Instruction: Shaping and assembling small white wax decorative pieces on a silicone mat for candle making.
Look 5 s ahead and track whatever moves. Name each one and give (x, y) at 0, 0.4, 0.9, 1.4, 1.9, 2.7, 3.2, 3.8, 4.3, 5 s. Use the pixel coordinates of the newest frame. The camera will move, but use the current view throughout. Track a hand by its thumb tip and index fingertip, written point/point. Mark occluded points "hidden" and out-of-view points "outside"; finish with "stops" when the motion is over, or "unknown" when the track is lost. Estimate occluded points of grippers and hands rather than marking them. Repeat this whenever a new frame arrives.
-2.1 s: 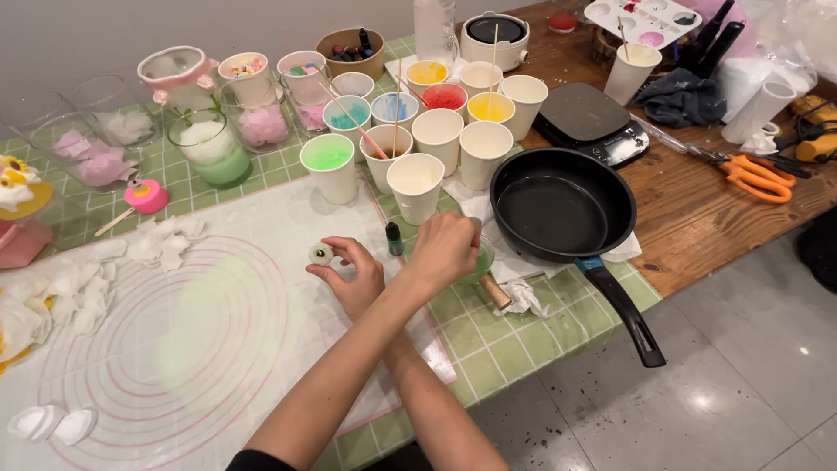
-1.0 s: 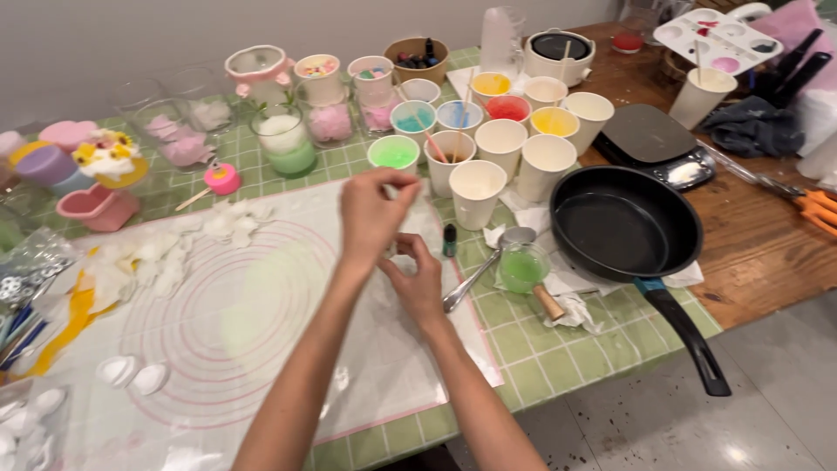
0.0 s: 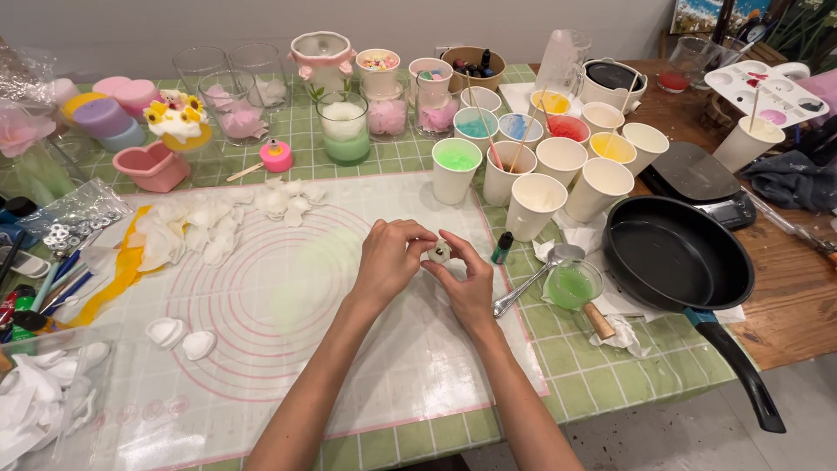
left hand: (425, 241)/(432, 242) (427, 247)/(431, 245) (421, 248)/(431, 243) (424, 251)/(430, 245) (422, 249)/(428, 246) (417, 248)/(426, 249) (424, 251)/(426, 248) (421, 250)/(424, 249) (347, 165)/(348, 161) (357, 180)/(357, 176)
right hand: (424, 267)/(440, 232) (424, 271)/(435, 245) (424, 269)/(432, 244) (425, 270)/(440, 246) (423, 271)/(434, 247) (420, 274)/(436, 239) (423, 269)/(431, 245) (419, 271)/(430, 249) (415, 272)/(429, 253) (414, 271)/(424, 235)

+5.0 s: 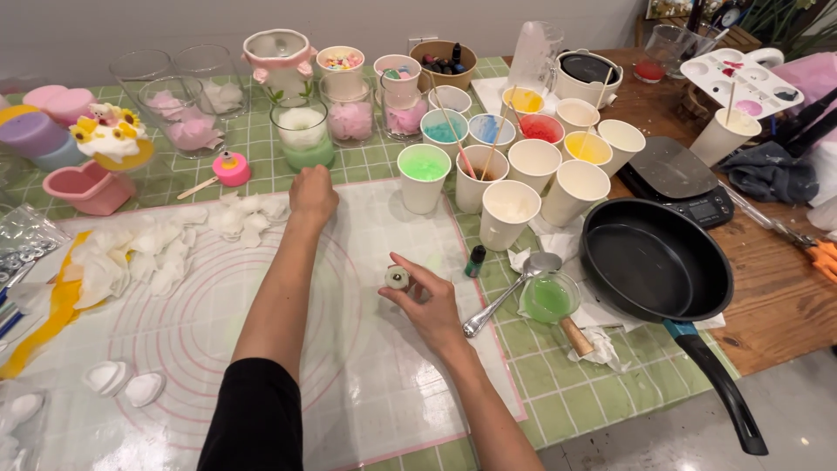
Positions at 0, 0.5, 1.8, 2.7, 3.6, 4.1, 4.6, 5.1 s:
pale green wax flower bud: (396, 277) (424, 264) (413, 260) (419, 266) (414, 270) stops
left hand: (323, 190)/(324, 186) (455, 184)/(459, 179) (542, 291)/(542, 280) (398, 238)/(397, 236) (404, 260)/(406, 256) (409, 292)/(409, 265) stops
right hand: (381, 294)/(390, 254) (413, 273)/(422, 250) (405, 276)/(416, 248) (406, 279)/(424, 255) (398, 285)/(408, 254) (401, 284)/(410, 261) (404, 289)/(414, 265) (409, 287)/(414, 257)

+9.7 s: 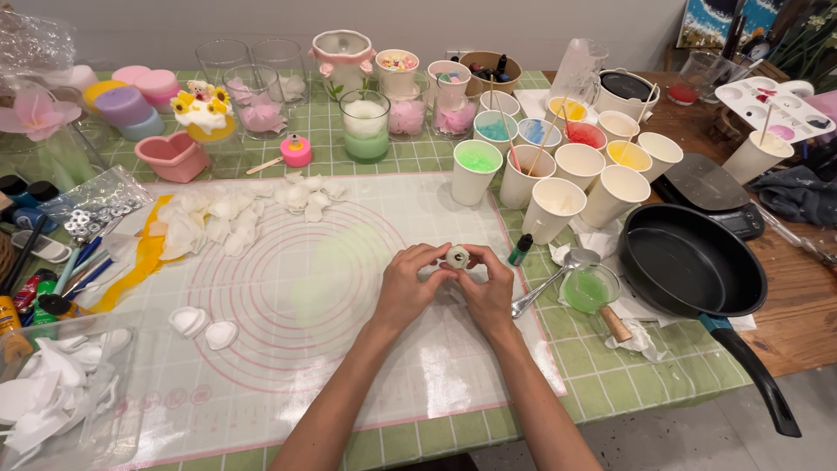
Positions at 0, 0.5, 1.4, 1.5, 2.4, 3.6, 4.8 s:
pale green wax flower bud: (458, 258) (461, 249) (466, 249) (469, 244) (422, 205) (434, 196) (443, 184)
left hand: (454, 276)/(450, 245) (452, 273)/(451, 238) (461, 275)/(457, 235) (462, 274)/(458, 230) (433, 224)/(430, 196) (439, 216)/(439, 186) (196, 338)/(176, 357)
right hand: (452, 265)/(460, 247) (451, 261)/(462, 231) (457, 258)/(465, 232) (461, 252)/(476, 222) (474, 270)/(473, 251) (479, 291)/(480, 275) (483, 332)/(485, 328)

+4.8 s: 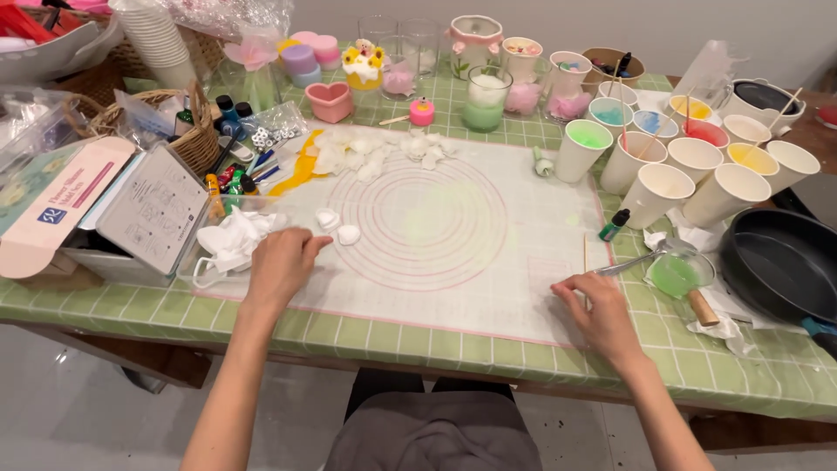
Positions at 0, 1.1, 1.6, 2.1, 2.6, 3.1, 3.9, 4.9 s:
left hand: (327, 241)/(310, 253) (334, 280)/(337, 241) (329, 278)/(326, 252) (232, 264)/(260, 240) (179, 218)/(196, 210) (218, 234)/(248, 215) (202, 216)/(223, 204) (199, 178)/(210, 168)
right hand: (558, 293)/(560, 291) (514, 302)/(515, 293) (451, 284)/(449, 274) (344, 289)/(334, 260) (352, 281)/(341, 268) (355, 282)/(344, 271) (356, 282)/(346, 272) (226, 264)/(208, 250)

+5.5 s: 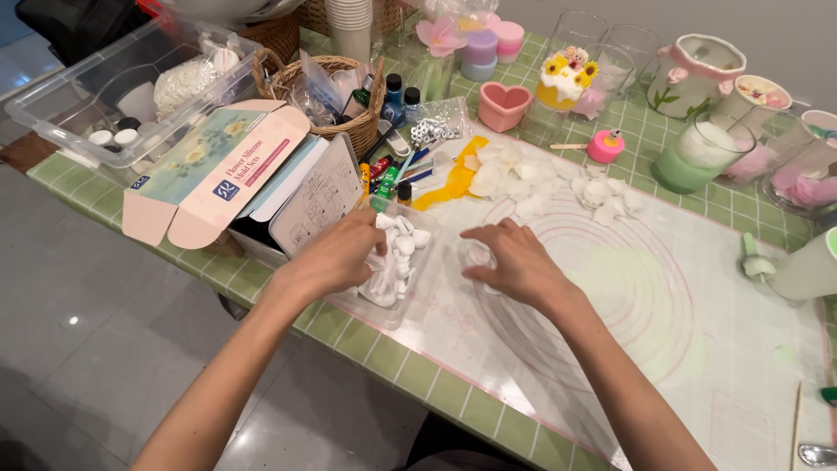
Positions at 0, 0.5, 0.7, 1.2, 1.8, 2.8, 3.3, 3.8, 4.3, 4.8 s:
white silicone petal mold: (476, 256) (476, 256) (475, 255) (479, 261) (470, 287) (606, 311) (708, 432) (713, 428) (718, 423) (722, 419)
white silicone petal mold: (494, 282) (494, 282) (494, 282) (494, 282) hidden (591, 300) (661, 442) stops
small white petal mold: hidden hidden hidden (412, 238) (402, 225) (550, 289) (561, 318) (572, 344) (629, 338) (663, 376)
left hand: (360, 270)/(376, 256) (411, 240)/(418, 231) (411, 244)/(409, 228) (402, 253)/(415, 232) (399, 242)/(397, 211) (594, 307)/(591, 310) outside/(658, 437) (569, 342)/(574, 318) (638, 328)/(639, 325) (669, 365)/(666, 361)
right hand: (469, 274)/(465, 237) (484, 276)/(478, 251) (487, 267)/(488, 243) (488, 265)/(490, 250) (487, 298)/(476, 284) (595, 333)/(604, 287) (724, 437)/(700, 408) (706, 470)/(712, 433) (715, 442)/(713, 418) (707, 425)/(710, 402)

